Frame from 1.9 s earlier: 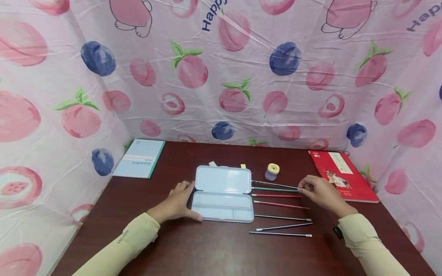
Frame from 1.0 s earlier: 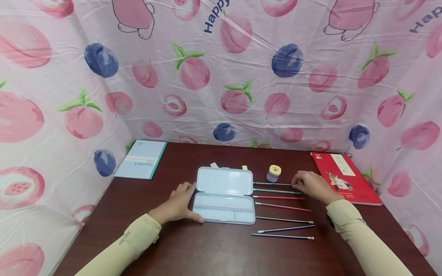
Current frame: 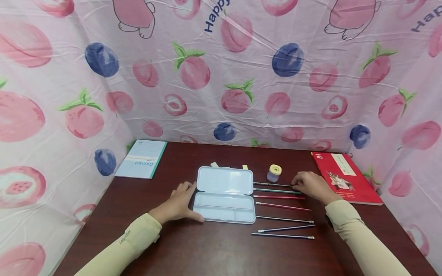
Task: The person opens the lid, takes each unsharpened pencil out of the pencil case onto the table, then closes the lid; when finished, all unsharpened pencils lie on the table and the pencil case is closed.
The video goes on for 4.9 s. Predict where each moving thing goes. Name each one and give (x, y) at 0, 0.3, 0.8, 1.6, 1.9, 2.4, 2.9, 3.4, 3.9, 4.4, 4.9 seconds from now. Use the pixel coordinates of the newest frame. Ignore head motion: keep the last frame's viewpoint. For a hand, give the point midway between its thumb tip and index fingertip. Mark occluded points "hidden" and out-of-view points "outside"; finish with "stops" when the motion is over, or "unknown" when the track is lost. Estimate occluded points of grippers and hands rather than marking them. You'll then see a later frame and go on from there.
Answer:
right hand: (297, 187) (295, 185) (270, 193) (251, 208) (252, 210) (252, 211) (253, 211) (253, 210) (253, 210) (257, 210) (264, 213)

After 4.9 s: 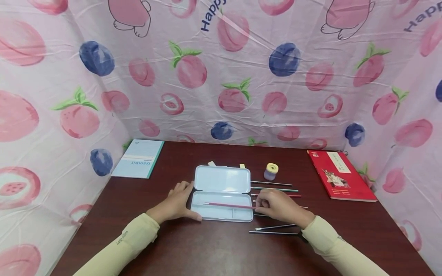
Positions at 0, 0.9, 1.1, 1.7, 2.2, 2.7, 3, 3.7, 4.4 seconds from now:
red pencil: (233, 205) (248, 219) (252, 221) (265, 232) (275, 235) (277, 237) stops
right hand: (261, 211) (280, 221) (283, 224) (296, 232) (305, 236) (308, 241) (309, 242) (310, 242) (288, 219)

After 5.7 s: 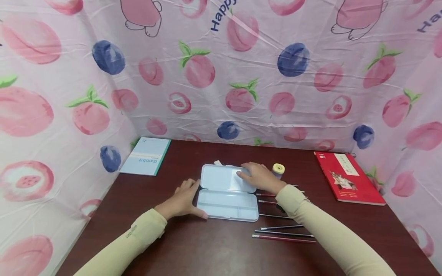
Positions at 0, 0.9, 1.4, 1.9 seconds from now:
light blue pencil case: (227, 193) (227, 203) stops
right hand: (244, 168) (245, 205) stops

